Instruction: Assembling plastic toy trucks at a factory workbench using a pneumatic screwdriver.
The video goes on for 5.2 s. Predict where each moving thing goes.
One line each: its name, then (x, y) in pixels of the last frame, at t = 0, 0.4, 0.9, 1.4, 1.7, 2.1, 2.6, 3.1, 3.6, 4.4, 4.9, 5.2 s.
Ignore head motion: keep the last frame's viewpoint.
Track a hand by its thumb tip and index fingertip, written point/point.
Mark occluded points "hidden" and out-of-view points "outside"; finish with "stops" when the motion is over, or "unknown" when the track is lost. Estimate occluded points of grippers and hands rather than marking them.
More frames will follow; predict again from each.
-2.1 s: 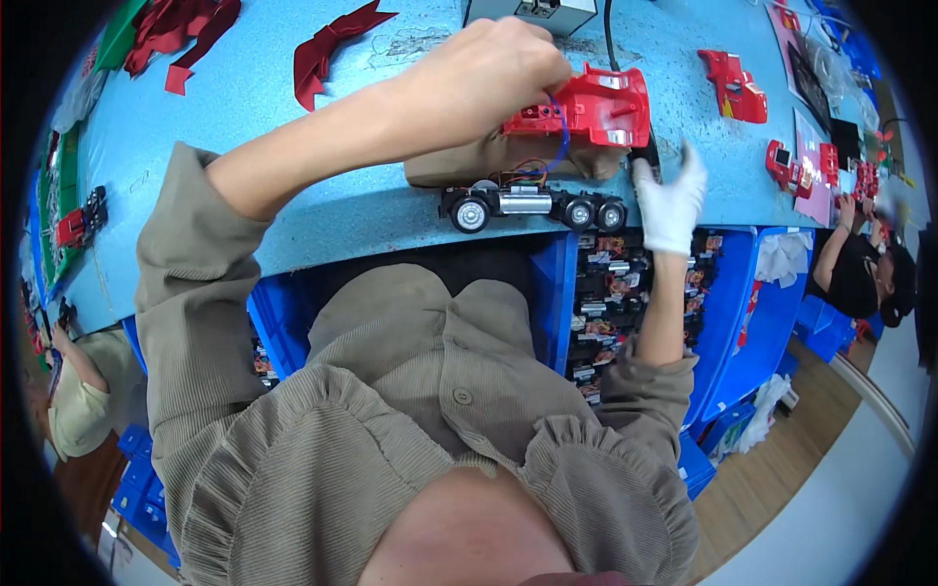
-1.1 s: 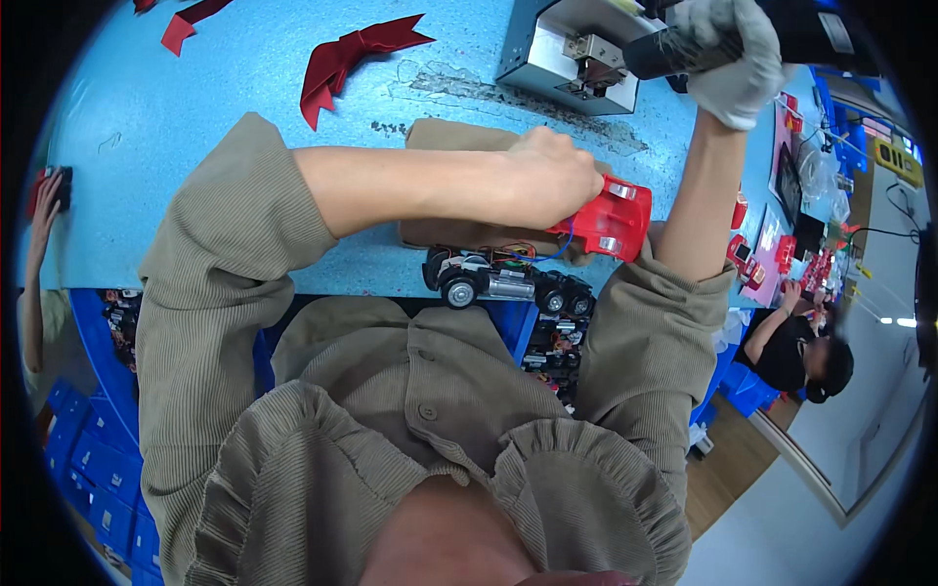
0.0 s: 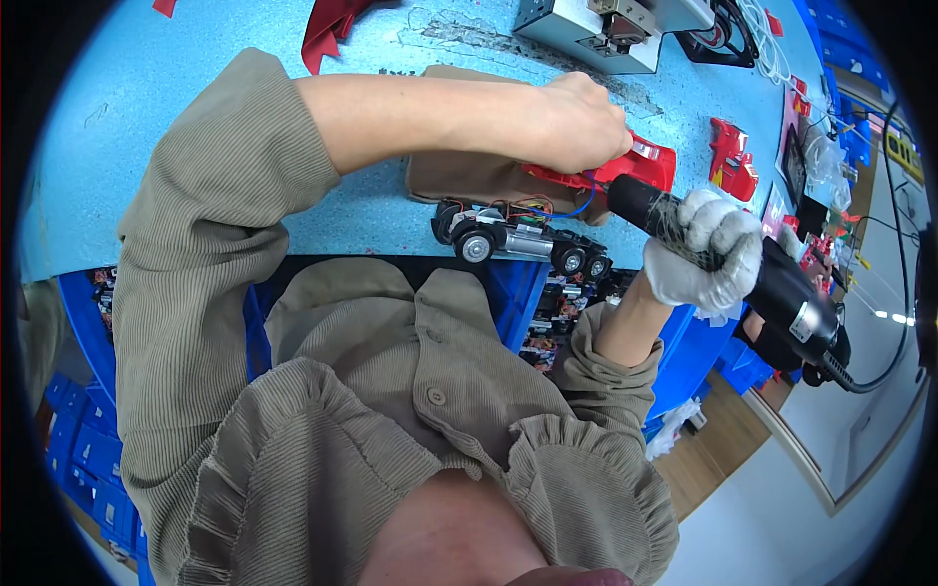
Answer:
black powered screwdriver: (725, 264) (725, 264) (708, 260) (806, 58) (805, 190) (755, 197) (752, 194) (737, 195) (777, 232) (656, 194) stops
red plastic truck body: (623, 164) (623, 162) (601, 156) (606, 164) (601, 158) (598, 162) (592, 159) (577, 156) (643, 178) outside hidden hidden
black wheeled truck chassis: (520, 242) (520, 242) (520, 242) (520, 242) (520, 242) (520, 242) (520, 242) (520, 242) (520, 242) (380, 308) (142, 152) hidden
left hand: (582, 152)/(589, 146) (587, 154)/(595, 149) (557, 158)/(593, 133) (546, 182)/(580, 119) (545, 178)/(577, 117) (546, 177)/(578, 118) (545, 178)/(579, 116) (544, 177)/(575, 119) (545, 177)/(581, 112) (323, 211)/(384, 168) (134, 119)/(150, 76) (199, 152)/(225, 94)
right hand: (750, 254)/(723, 252) (744, 258)/(732, 238) (695, 228)/(758, 211) (818, 54)/(777, 43) (847, 194)/(863, 166) (774, 190)/(809, 160) (770, 189)/(804, 156) (704, 153)/(755, 126) (744, 204)/(758, 201) (423, 287)/(423, 281) (424, 261)/(418, 258) (707, 172)/(727, 174)

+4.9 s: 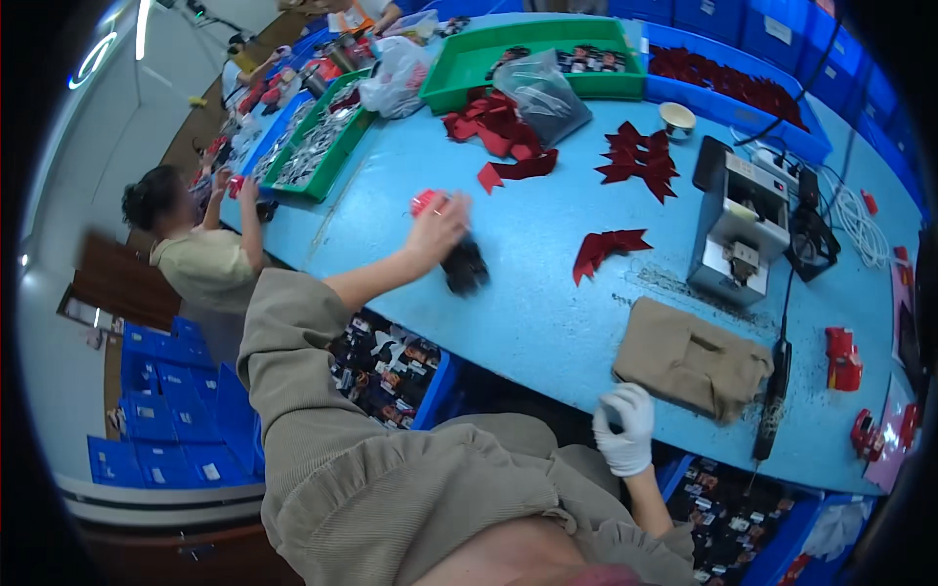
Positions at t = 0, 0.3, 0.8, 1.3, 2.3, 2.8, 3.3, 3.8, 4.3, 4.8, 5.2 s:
black powered screwdriver: (772, 398) (772, 398) (772, 398) (772, 398) (772, 398) (772, 398) (772, 398) (772, 398) (776, 373) (886, 344) (790, 188)
red plastic truck body: (429, 207) (438, 161) (438, 161) (438, 161) (438, 161) (438, 161) (438, 161) (438, 161) (438, 161) (438, 161) hidden
black wheeled truck chassis: (463, 264) (470, 199) stops
red plastic truck body: (841, 359) (841, 359) (804, 330) (727, 343) (725, 348) (725, 348) (725, 348) (725, 348) (740, 357) stops
black wheeled truck chassis: hidden hidden hidden outside (782, 472) (687, 410) (685, 396) (679, 412) (678, 421) stops
left hand: (448, 243)/(466, 225) (487, 291)/(518, 266) (669, 370)/(690, 325) (702, 349)/(735, 309) (741, 375)/(755, 360) (712, 301)/(714, 296) (709, 324)/(714, 312) (707, 318)/(714, 313) (703, 341)/(705, 337) (707, 350)/(710, 344) (713, 354)/(716, 347)
right hand: (604, 411)/(603, 400) (803, 351)/(815, 345) (799, 357)/(811, 335) outside (750, 473)/(791, 466) (660, 422)/(678, 412) (707, 419)/(741, 401) (697, 445)/(723, 425) (760, 396)/(780, 380) (902, 305)/(893, 321) (771, 182)/(769, 196)

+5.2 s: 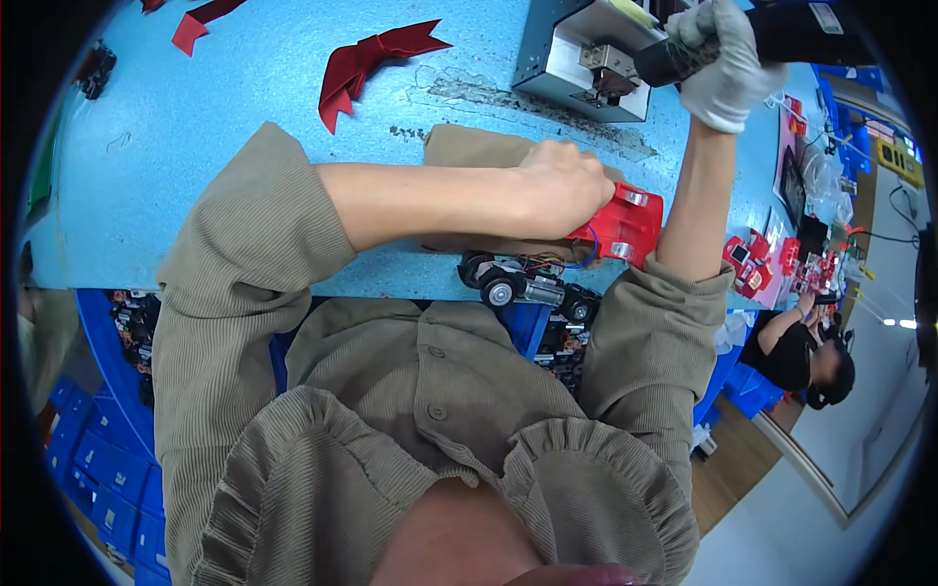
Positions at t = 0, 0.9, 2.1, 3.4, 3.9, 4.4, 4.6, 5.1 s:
black powered screwdriver: (755, 41) (708, 292) (748, 164) (727, 272) (701, 205) (702, 202) (794, 320) (636, 228)
red plastic truck body: (619, 223) (616, 210) (581, 211) hidden (548, 207) (562, 215) (594, 237) (601, 211)
left hand: (574, 208)/(576, 194) (577, 199)/(579, 187) (535, 222)/(566, 166) unknown
right hand: (726, 17)/(710, 29) (713, 270)/(689, 278) (762, 134)/(729, 135) (735, 244)/(708, 251) (651, 178)/(662, 174) (666, 185)/(698, 171) (768, 268)/(775, 266) (624, 252)/(647, 243)

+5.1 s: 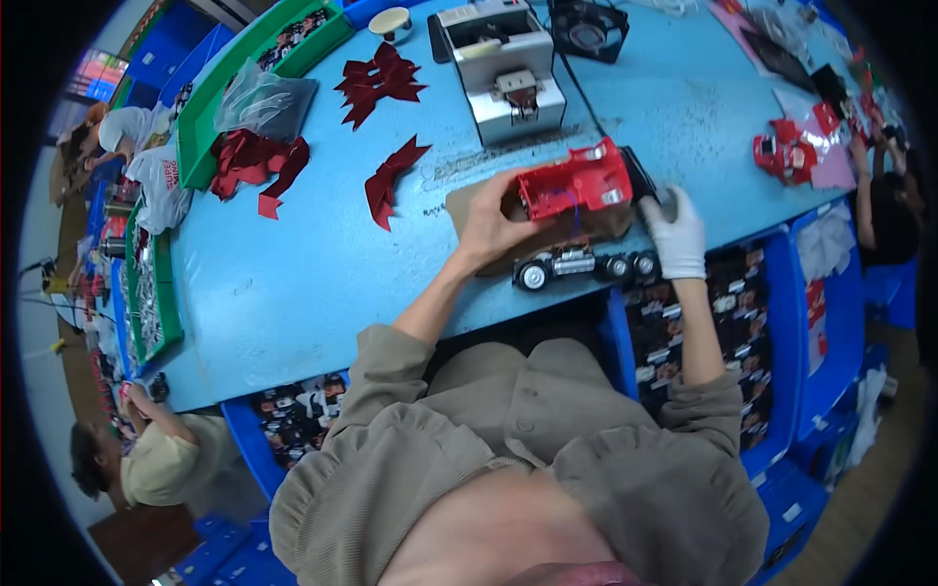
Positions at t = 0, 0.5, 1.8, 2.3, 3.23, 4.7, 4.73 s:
black powered screwdriver: (645, 188) (650, 217) stops
red plastic truck body: (575, 183) (398, 273) (199, 274) stops
black wheeled truck chassis: (583, 267) (483, 317) (232, 267) stops
red plastic truck body: hidden hidden (797, 138) (791, 139) (757, 169) (575, 184) (580, 182)
left hand: (548, 225)/(536, 175) (421, 326)/(448, 289) (351, 296)/(358, 270) (361, 304)/(364, 277) (414, 290)/(409, 266) (536, 217)/(549, 161) (540, 216)/(557, 161)
right hand: (649, 212)/(665, 193) (506, 360)/(492, 355) (791, 144)/(808, 152) (788, 148)/(810, 140) (767, 187)/(762, 169) (742, 353)/(741, 363) (742, 354)/(741, 362)

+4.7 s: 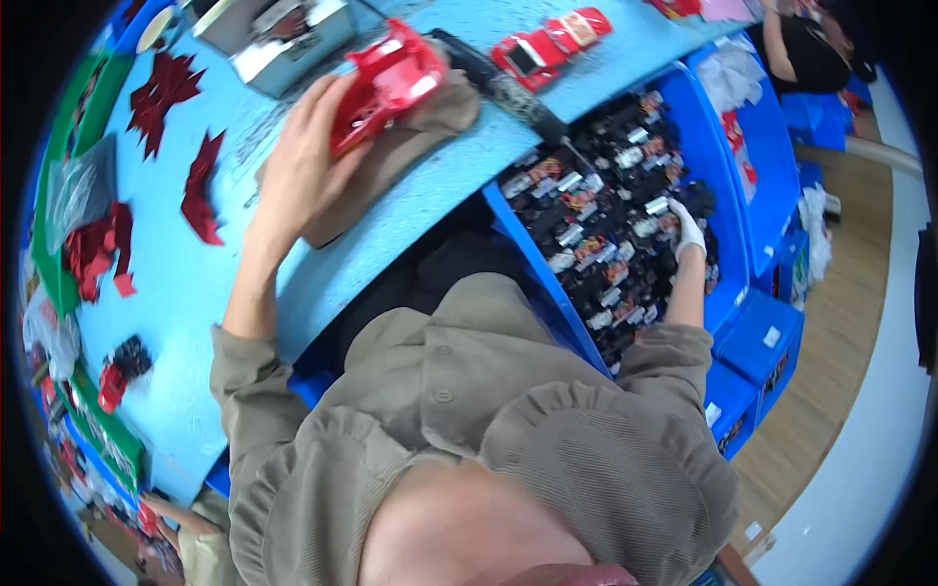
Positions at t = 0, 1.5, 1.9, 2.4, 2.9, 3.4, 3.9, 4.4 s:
black powered screwdriver: (506, 88) (506, 88) (506, 77) outside outside outside (382, 45) (320, 84)
red plastic truck body: (385, 85) (341, 102) (394, 79) (407, 77) (410, 79) (406, 79) (399, 67) (405, 65)
black wheeled truck chassis: (689, 205) (426, 202) stops
left hand: (361, 143)/(350, 73) (269, 190)/(269, 162) (357, 102)/(365, 80) (371, 111)/(366, 113) (375, 110)/(374, 106) (373, 101)/(373, 96) (376, 100)/(375, 97) (381, 104)/(383, 92)
right hand: (668, 204)/(669, 212) (530, 180)/(512, 161) (492, 89)/(499, 58) outside unknown

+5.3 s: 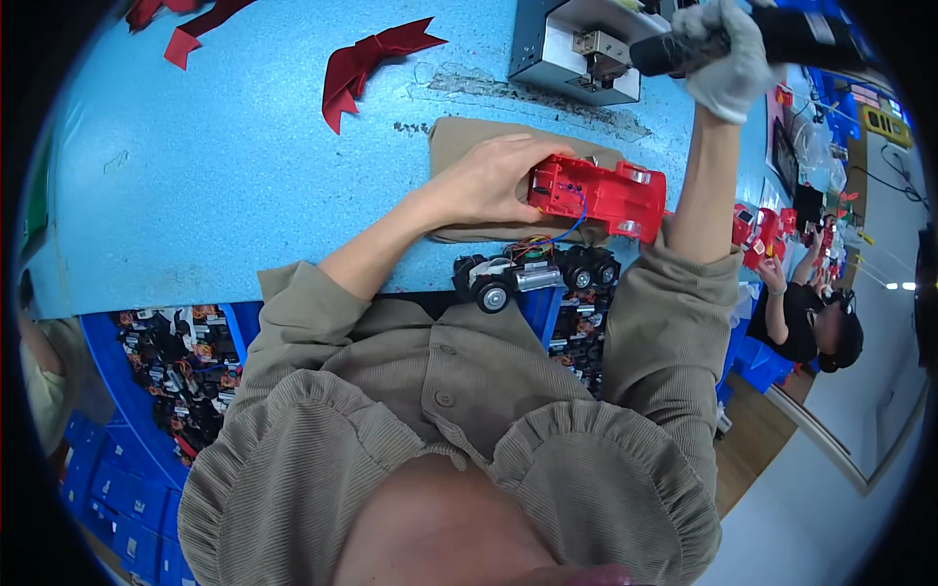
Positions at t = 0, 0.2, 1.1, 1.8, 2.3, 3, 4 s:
black powered screwdriver: (747, 41) (772, 156) (728, 214) (713, 227) (652, 209) (630, 217) (630, 217)
red plastic truck body: (598, 195) (596, 195) (589, 195) (578, 190) (624, 212) (335, 305) (100, 274)
black wheeled truck chassis: (535, 274) (535, 274) (535, 274) (535, 274) (535, 274) (393, 297) (152, 254)
red plastic truck body: (680, 237) (680, 237) (680, 237) (680, 237) (680, 237) (680, 237) (705, 237)
left hand: (547, 213)/(571, 154) (544, 210)/(570, 153) (546, 210)/(570, 154) (547, 207)/(569, 152) (544, 210)/(572, 152) (310, 287)/(363, 235) (463, 229)/(522, 208)
right hand: (734, 13)/(717, 12) (790, 130)/(764, 108) (740, 212)/(779, 170) (674, 187)/(715, 170) (633, 194)/(648, 185) (398, 321)/(393, 323) (693, 243)/(718, 228)

